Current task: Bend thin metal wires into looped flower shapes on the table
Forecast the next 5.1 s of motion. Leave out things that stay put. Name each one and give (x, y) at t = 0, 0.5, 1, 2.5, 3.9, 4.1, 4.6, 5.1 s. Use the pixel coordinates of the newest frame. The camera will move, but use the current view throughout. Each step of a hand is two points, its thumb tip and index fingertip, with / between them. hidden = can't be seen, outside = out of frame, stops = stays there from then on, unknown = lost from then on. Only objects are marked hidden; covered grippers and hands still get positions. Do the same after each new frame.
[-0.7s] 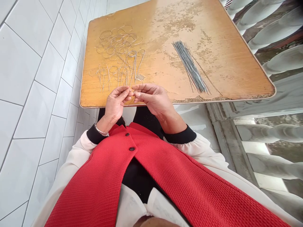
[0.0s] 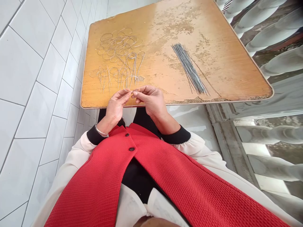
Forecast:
left hand: (129, 94)/(128, 92) (125, 81)/(127, 82) (131, 96)/(132, 81) (128, 92)/(129, 80) (126, 92)/(130, 81) (126, 91)/(130, 81) (125, 84)/(128, 85) (128, 81)/(129, 89)
right hand: (130, 92)/(135, 94) (130, 94)/(133, 90) (130, 94)/(131, 91) (128, 97)/(129, 93) (133, 90)/(135, 91) (133, 91)/(135, 91) (131, 91)/(133, 93) (128, 98)/(128, 97)

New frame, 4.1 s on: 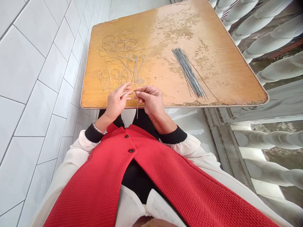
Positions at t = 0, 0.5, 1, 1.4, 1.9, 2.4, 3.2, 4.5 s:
thin metal wire: (136, 93) (135, 95) (134, 96) (132, 95) (133, 94) (131, 93) (131, 93) (132, 76)
left hand: (127, 92)/(130, 82) (126, 85)/(129, 86) (129, 82)/(130, 90) (128, 81)/(129, 90) (125, 80)/(130, 86) (115, 75)/(133, 85) (113, 80)/(127, 83) (114, 84)/(114, 83)
right hand: (134, 92)/(136, 92) (131, 93)/(133, 94) (128, 99)/(129, 98) (129, 100)/(130, 99) (130, 94)/(132, 97) (128, 94)/(131, 99) (129, 93)/(130, 96) (129, 81)/(132, 79)

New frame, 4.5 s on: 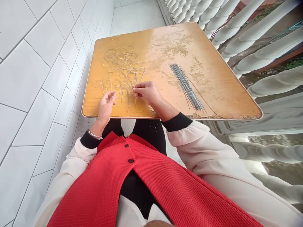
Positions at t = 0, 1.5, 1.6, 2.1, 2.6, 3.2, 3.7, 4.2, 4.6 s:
thin metal wire: hidden (188, 89) (187, 89) (193, 86) (165, 90) (137, 106) (136, 97) (132, 92) (131, 95)
left hand: (115, 94)/(115, 92) (115, 100)/(116, 98) (115, 100)/(117, 98) (116, 99)/(117, 97) (114, 96)/(114, 93) (114, 88)/(111, 86) (118, 88)/(113, 91) (122, 90)/(122, 93) (118, 90)/(118, 93)
right hand: (130, 91)/(133, 90) (186, 86)/(191, 87) (187, 88)/(191, 88) (195, 86)/(193, 85) (164, 91)/(164, 92) (134, 109)/(139, 111) (134, 97)/(138, 101) (131, 95)/(133, 97) (133, 94)/(135, 97)

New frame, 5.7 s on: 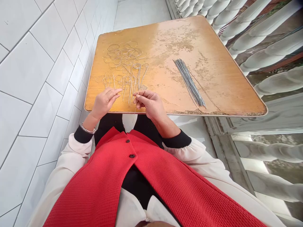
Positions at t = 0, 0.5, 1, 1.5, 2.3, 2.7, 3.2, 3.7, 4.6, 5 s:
thin metal wire: (133, 95) (132, 96) (132, 97) (133, 97) (131, 97) (130, 99) (129, 98) (130, 96) (130, 100) (129, 101)
left hand: (118, 96)/(122, 91) (122, 99)/(121, 99) (129, 97)/(125, 102) (130, 98)/(128, 103) (120, 85)/(121, 86) (127, 95)/(129, 96) (126, 93)/(124, 95) (126, 91)/(125, 95) (125, 93)/(125, 98) (123, 93)/(124, 96)
right hand: (133, 96)/(134, 97) (132, 96)/(134, 97) (134, 95)/(134, 95) (133, 94)/(134, 95) (130, 97)/(132, 98) (127, 101)/(128, 101) (126, 100)/(130, 101) (129, 96)/(132, 98) (128, 100)/(131, 103) (126, 102)/(131, 104)

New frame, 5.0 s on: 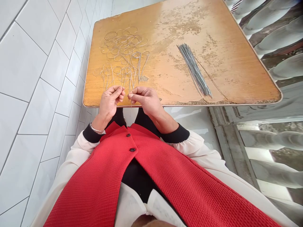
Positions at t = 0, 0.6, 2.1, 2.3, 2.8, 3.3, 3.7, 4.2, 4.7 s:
left hand: (122, 86)/(123, 89) (120, 85)/(121, 88) (120, 85)/(121, 88) (118, 84)/(121, 86) (125, 90)/(124, 89) (119, 89)/(122, 85) (118, 88)/(121, 82) (121, 86)/(120, 81) (125, 94)/(123, 79)

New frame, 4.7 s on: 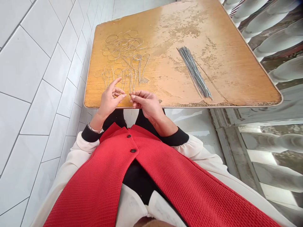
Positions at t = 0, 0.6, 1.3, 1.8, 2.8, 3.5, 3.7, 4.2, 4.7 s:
left hand: (125, 96)/(124, 81) (127, 94)/(126, 99) (130, 94)/(128, 98) (131, 93)/(129, 98) (127, 91)/(127, 83) (122, 85)/(125, 88) (125, 84)/(126, 90) stops
right hand: (128, 97)/(131, 96) (129, 98)/(132, 98) (131, 92)/(135, 96) (132, 94)/(136, 97) (130, 95)/(131, 91) (130, 96)/(131, 94) (130, 95)/(131, 94) (130, 92)/(134, 97) (132, 90)/(133, 93)

